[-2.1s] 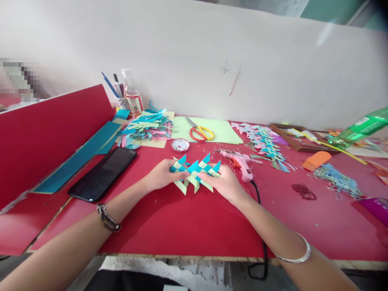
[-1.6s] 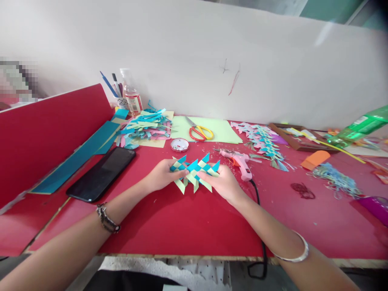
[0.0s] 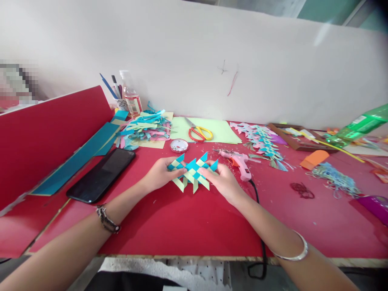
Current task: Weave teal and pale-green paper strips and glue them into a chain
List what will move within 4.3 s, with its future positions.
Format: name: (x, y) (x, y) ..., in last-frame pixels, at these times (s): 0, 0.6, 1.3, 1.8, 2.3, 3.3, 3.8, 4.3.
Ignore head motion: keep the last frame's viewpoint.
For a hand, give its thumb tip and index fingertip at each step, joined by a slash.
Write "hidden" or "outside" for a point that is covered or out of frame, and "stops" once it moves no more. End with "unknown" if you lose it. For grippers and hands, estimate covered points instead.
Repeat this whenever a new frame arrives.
teal and pale-green woven two-link chain: (192, 171) (187, 165) (189, 164) (190, 164) (192, 157) (168, 140) (156, 136) (154, 139)
pink hot glue gun: (239, 162) (239, 162) (239, 162) (239, 162) (239, 162) (237, 160) (238, 160) (232, 136)
left hand: (188, 171)/(184, 170) (178, 157)/(178, 149) (184, 163)/(185, 161) (187, 170)/(185, 169) (187, 170)/(187, 166) (179, 156)/(180, 164) (170, 149)/(164, 162) (167, 147)/(169, 155)
right hand: (201, 169)/(199, 169) (202, 168)/(198, 168) (198, 173)/(198, 171) (199, 172)/(199, 173) (202, 168)/(203, 169) (231, 154)/(239, 156) (239, 166)/(241, 167) (224, 153)/(230, 147)

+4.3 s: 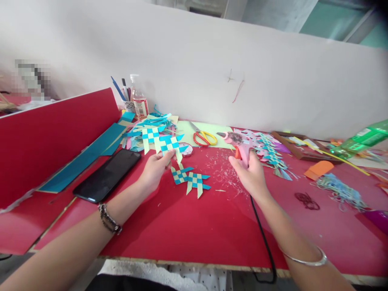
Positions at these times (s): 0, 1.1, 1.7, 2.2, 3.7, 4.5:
pink hot glue gun: (239, 143) (225, 158) (225, 158) (224, 157) (226, 170) (226, 170)
right hand: (230, 159)/(236, 153) (215, 170)/(224, 175) (218, 171)/(224, 176) (219, 172)/(225, 177) (220, 172)/(226, 174) (221, 171)/(226, 173)

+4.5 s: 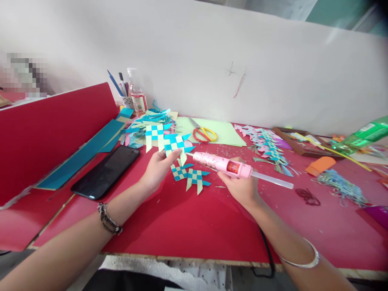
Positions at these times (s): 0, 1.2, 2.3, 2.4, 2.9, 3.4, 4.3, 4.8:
teal and pale-green woven two-link chain: (166, 140) (166, 140) (162, 138) (163, 138) (168, 137) (168, 138) (169, 139) (175, 142)
teal and pale-green woven piece: (195, 178) (195, 178) (195, 178) (195, 178) (201, 181) (212, 171) (211, 170) (207, 174)
pink hot glue gun: (226, 166) (226, 166) hidden hidden (255, 163) stops
left hand: (180, 150)/(181, 156) (179, 150)/(181, 155) (179, 149)/(181, 151) (179, 149)/(181, 152) (184, 153)/(184, 155) (184, 154)/(182, 159) (184, 155)/(184, 157) (190, 160)/(187, 163)

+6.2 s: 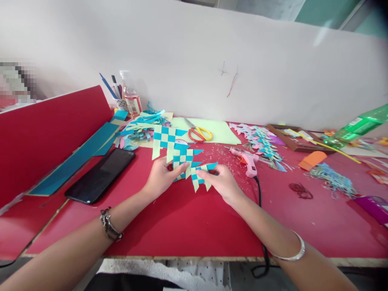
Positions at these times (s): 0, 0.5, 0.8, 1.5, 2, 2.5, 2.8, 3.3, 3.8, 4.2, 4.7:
teal and pale-green woven two-link chain: (174, 145) (175, 147) (176, 147) (176, 147) (176, 147) (176, 147) (180, 151) (183, 152) stops
teal and pale-green woven piece: (201, 175) (202, 177) (202, 177) (202, 178) (201, 179) (198, 178) (199, 183) (199, 187) stops
left hand: (188, 165)/(183, 170) (189, 166)/(185, 171) (189, 167)/(185, 171) (190, 167)/(187, 170) (190, 167)/(186, 171) (189, 166)/(183, 172) (191, 170)/(187, 173) (193, 173)/(187, 176) stops
right hand: (198, 173)/(196, 171) (197, 173)/(197, 173) (197, 172)/(198, 173) (197, 173)/(200, 176) (197, 173)/(199, 175) (203, 171)/(203, 162) (199, 178)/(198, 168) (197, 180)/(197, 174) stops

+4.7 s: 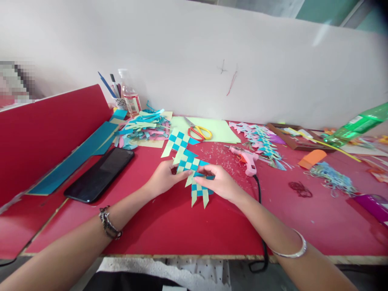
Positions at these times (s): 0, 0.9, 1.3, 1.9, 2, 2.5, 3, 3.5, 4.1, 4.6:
teal and pale-green woven two-link chain: (183, 152) (182, 151) (179, 148) (185, 155) (188, 160) (188, 157) (182, 149) (173, 143) (173, 146) (173, 147)
teal and pale-green woven piece: (199, 187) (199, 185) (196, 180) (198, 195) (199, 200) (198, 198) (197, 184) (197, 174) stops
left hand: (192, 173)/(186, 176) (192, 171)/(189, 173) (189, 168)/(182, 174) (192, 179)/(188, 181) (192, 182)/(188, 184) (191, 176)/(184, 186) (188, 166)/(182, 178) (184, 160)/(182, 166) (187, 164)/(184, 171) (188, 166)/(185, 171)
right hand: (195, 179)/(194, 175) (197, 174)/(194, 167) (211, 159)/(214, 161) (210, 161)/(209, 163) (210, 161)/(209, 163) (211, 159)/(213, 164) (216, 154)/(214, 162) (200, 172)/(195, 168) (200, 170)/(198, 169) (200, 170)/(198, 169)

